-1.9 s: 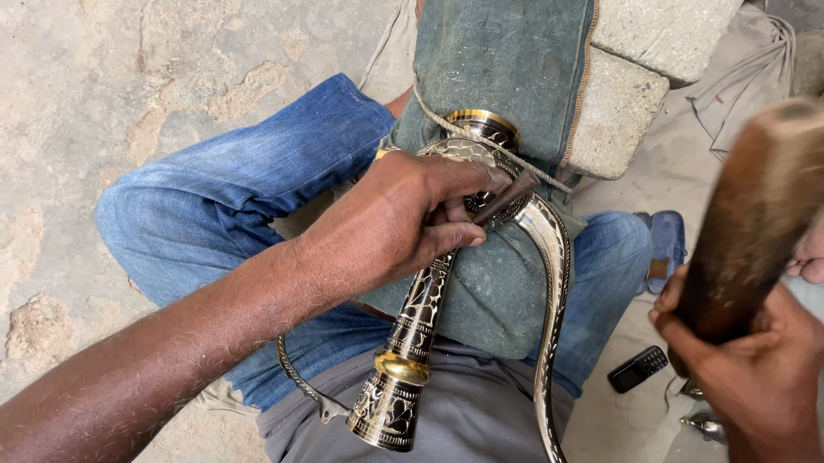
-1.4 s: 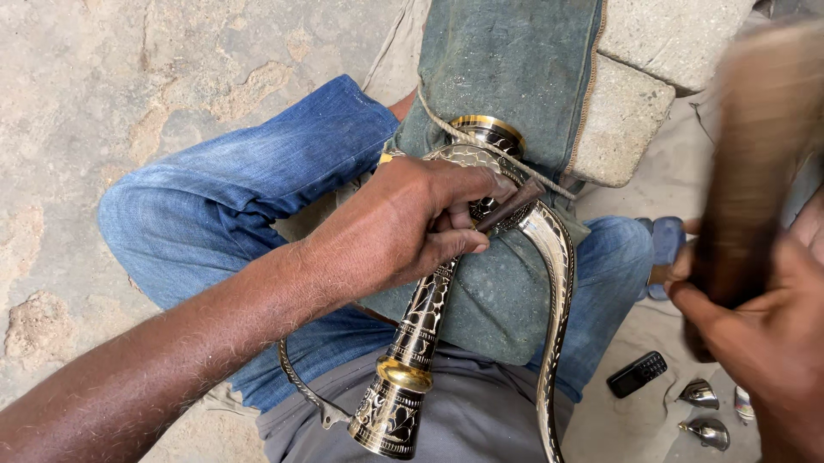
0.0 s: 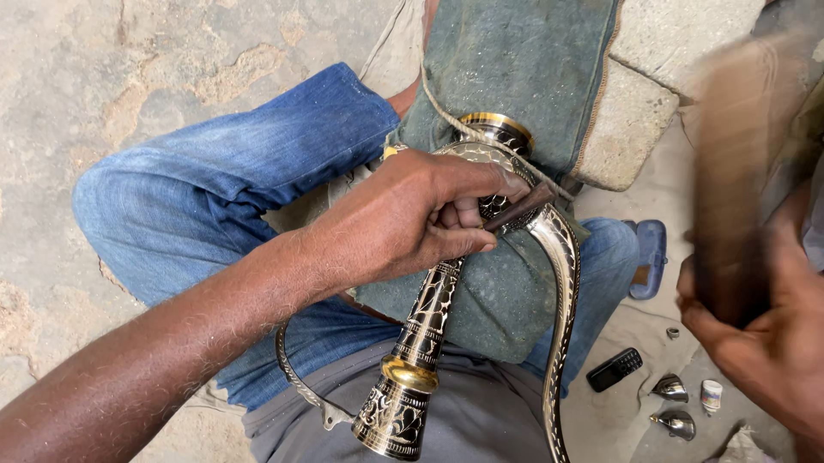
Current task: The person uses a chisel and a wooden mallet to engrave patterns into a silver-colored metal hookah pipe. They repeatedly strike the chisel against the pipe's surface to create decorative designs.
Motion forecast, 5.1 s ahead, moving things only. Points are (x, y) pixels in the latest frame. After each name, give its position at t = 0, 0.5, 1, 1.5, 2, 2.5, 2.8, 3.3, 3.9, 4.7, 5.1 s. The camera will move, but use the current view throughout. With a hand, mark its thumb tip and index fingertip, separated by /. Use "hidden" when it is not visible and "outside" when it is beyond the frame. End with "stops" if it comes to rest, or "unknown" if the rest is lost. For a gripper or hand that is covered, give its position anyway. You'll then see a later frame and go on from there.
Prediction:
small steel chisel: (518, 208) (519, 212) (509, 206) (523, 223) (525, 214) (531, 237) (532, 243) (531, 243) (530, 246) stops
wooden mallet stick: (739, 193) (686, 223) (770, 197) (736, 308) (749, 218) (731, 267) (624, 285) (678, 284) (626, 292) (659, 302) (677, 302)
left hand: (489, 247)/(520, 183) (492, 247)/(525, 184) (484, 249)/(513, 183) (488, 256)/(526, 209) (500, 250)/(527, 198) (507, 259)/(547, 218) (501, 270)/(551, 220) (501, 265)/(548, 223) (496, 268)/(548, 227) stops
right hand: (681, 295)/(700, 241) (686, 305)/(695, 247) (689, 296)/(712, 256) (658, 315)/(682, 289) (667, 297)/(705, 258) (655, 326)/(686, 286) (599, 354)/(614, 319) (610, 344)/(632, 305) (596, 357)/(615, 319) (587, 357)/(608, 324) (586, 360)/(612, 328)

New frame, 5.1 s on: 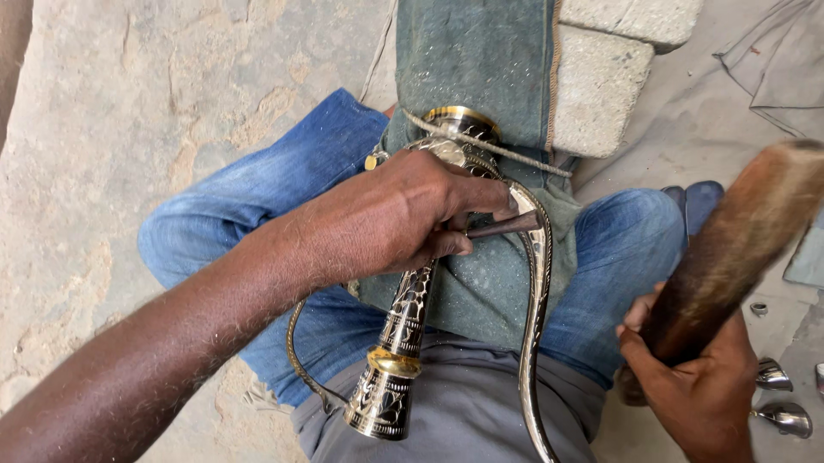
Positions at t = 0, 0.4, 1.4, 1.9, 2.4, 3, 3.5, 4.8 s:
small steel chisel: (503, 226) (502, 227) (498, 239) (497, 249) (499, 245) (251, 207) (288, 255) (503, 221)
wooden mallet stick: (721, 264) (616, 275) (677, 289) (733, 345) (727, 335) (597, 321) (584, 327) (652, 276)
left hand: (472, 251)/(519, 203) (468, 250)/(509, 204) (463, 265)/(520, 225) (462, 269)/(512, 235) (457, 264)/(511, 227) (281, 236)/(265, 213) (311, 275)/(305, 255) (476, 244)/(510, 201)
right hand: (622, 340)/(647, 301) (622, 338)/(647, 294) (628, 355)/(653, 325) (650, 336)/(684, 316) (638, 332)/(678, 307) (589, 365)/(606, 312) (569, 356)/(594, 291) (613, 365)/(643, 324)

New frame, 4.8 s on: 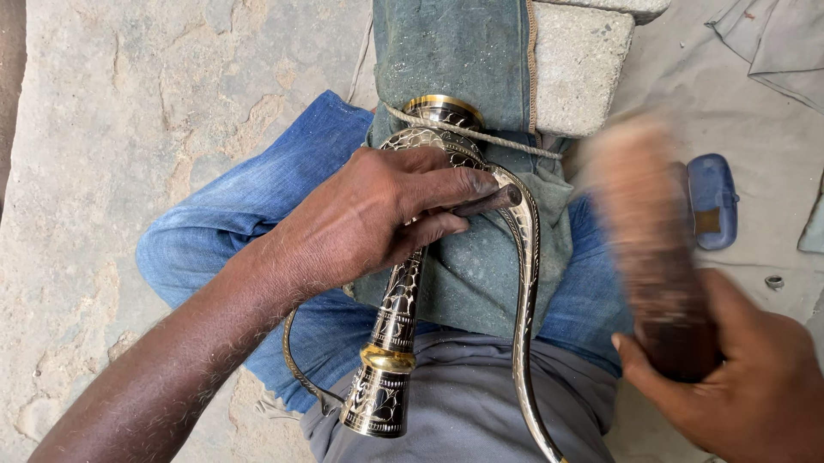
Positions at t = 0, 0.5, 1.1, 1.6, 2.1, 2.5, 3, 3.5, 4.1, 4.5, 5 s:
small steel chisel: (489, 202) (489, 205) (492, 210) (493, 216) (493, 221) (493, 225) (495, 226) (497, 227) (497, 220) stops
wooden mallet stick: (654, 251) (607, 269) (607, 280) (705, 281) (597, 292) (591, 293) (635, 294) (611, 284) (609, 284) (690, 280) (643, 294)
left hand: (464, 228)/(496, 180) (467, 231)/(501, 183) (464, 230)/(504, 192) (467, 232)/(502, 196) (469, 238)/(515, 202) (466, 240)/(516, 209) (467, 239)/(511, 208) (469, 236)/(514, 206) (465, 237)/(503, 200) (469, 239)/(505, 203) (486, 231)/(520, 197)
right hand: (620, 345)/(648, 301) (600, 351)/(633, 312) (598, 361)/(626, 316) (594, 354)/(625, 314) (591, 364)/(624, 318) (590, 367)/(625, 324) (589, 360)/(623, 335) (586, 351)/(616, 323) (592, 359)/(627, 331) (594, 346)/(620, 318) (598, 354)/(622, 326)

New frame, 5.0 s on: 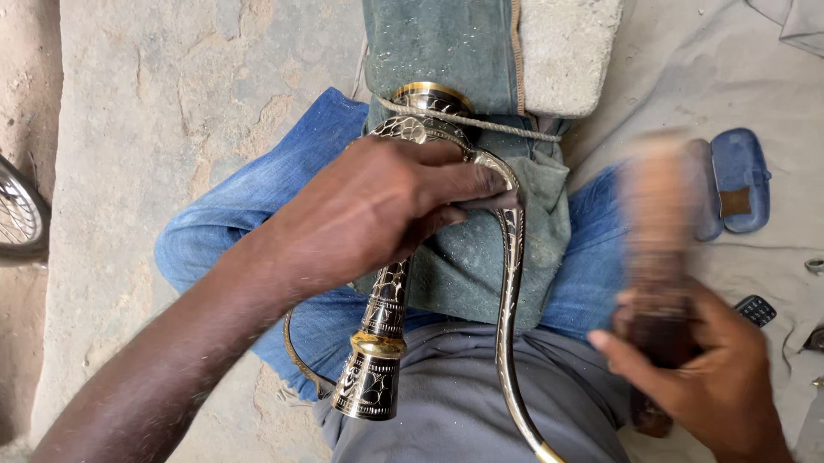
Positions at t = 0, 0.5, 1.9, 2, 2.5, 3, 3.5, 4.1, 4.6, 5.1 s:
small steel chisel: (489, 202) (415, 159) (433, 171) (435, 170) (432, 177) (436, 177) (434, 182) (438, 185) (450, 182) (457, 193)
wooden mallet stick: (657, 277) (771, 247) (617, 178) (711, 131) (629, 196) (650, 184) (620, 190) (772, 176) outside (803, 165)
left hand: (473, 212)/(506, 175) (418, 199)/(410, 161) (423, 212)/(438, 153) (424, 212)/(438, 152) (421, 211)/(442, 154) (420, 212)/(441, 156) (418, 214)/(440, 163) (419, 217)/(444, 166) (434, 216)/(456, 167) (438, 217)/(469, 171)
right hand: (609, 340)/(633, 310) (670, 312)/(695, 271) (702, 244)/(701, 164) (704, 251)/(717, 177) (705, 266)/(741, 188) (697, 258)/(719, 203) (676, 271)/(696, 202) (710, 269)/(753, 224) (697, 253)/(735, 227) (674, 252)/(709, 224)

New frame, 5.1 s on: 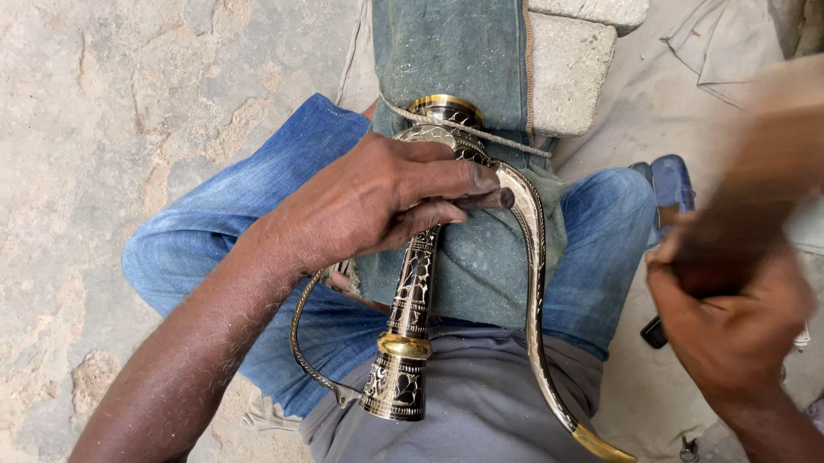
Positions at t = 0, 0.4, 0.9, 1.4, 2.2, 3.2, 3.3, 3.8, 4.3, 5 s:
engraved metal hookah pipe with spout and handle: (422, 242) (422, 242) (422, 242) (422, 242) (422, 242) (424, 227) (424, 227) (444, 212) (441, 222) (440, 230)
small steel chisel: (487, 201) (483, 191) (459, 192) (469, 200) (474, 197) (192, 292) (150, 261) (420, 44) hidden hidden
wooden mallet stick: (749, 186) (590, 210) (612, 214) (623, 188) (764, 192) hidden hidden hidden hidden hidden
left hand: (468, 222)/(498, 181) (470, 220)/(484, 184) (456, 221)/(461, 182) (459, 225)/(469, 199) (464, 223)/(481, 183) (205, 309)/(238, 304) (177, 292)/(208, 278) (386, 186)/(378, 114) (540, 390)/(568, 367) (467, 422)/(496, 386)
right hand: (652, 255)/(680, 231) (643, 275)/(659, 231) (653, 269)/(681, 230) (661, 265)/(687, 218) (647, 254)/(682, 215) (509, 320)/(488, 265) (502, 324)/(478, 275) (381, 323)/(367, 308) (476, 336)/(442, 325) (557, 252)/(558, 226)

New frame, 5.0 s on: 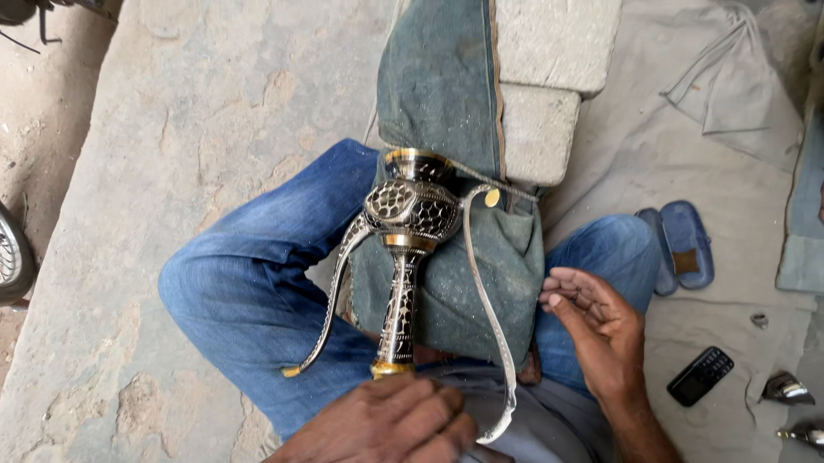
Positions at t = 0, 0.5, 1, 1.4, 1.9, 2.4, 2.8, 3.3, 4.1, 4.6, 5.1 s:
engraved metal hookah pipe with spout and handle: (406, 264) (405, 260) (407, 258) (403, 260) (398, 257) (388, 276) stops
small steel chisel: hidden hidden hidden hidden hidden hidden (376, 211) (426, 226) (399, 209) (404, 209) (407, 213)
wooden mallet stick: hidden hidden hidden hidden hidden hidden hidden (603, 292) (549, 178) (562, 136) (548, 182)
thin rope: (463, 168) (454, 166) (455, 158) (444, 159) (453, 177) (448, 179) (451, 185) stops
left hand: (442, 450)/(469, 415) (375, 160)/(388, 142) (392, 135)/(386, 113) (360, 140)/(349, 149) (415, 203)/(410, 170) (362, 187)/(374, 157) (389, 239)/(392, 226) (418, 259)/(430, 213) (408, 250)/(399, 199) (410, 250)/(404, 195) (412, 251)/(407, 198)
right hand: (555, 295)/(556, 270) (466, 348)/(460, 336) (489, 331)/(478, 309) (493, 344)/(473, 317) (492, 365)/(464, 326) (572, 290)/(570, 264) (502, 260)/(506, 239) (575, 311)/(582, 291) (595, 238)/(563, 169) (609, 220)/(578, 170) (600, 223)/(565, 175)

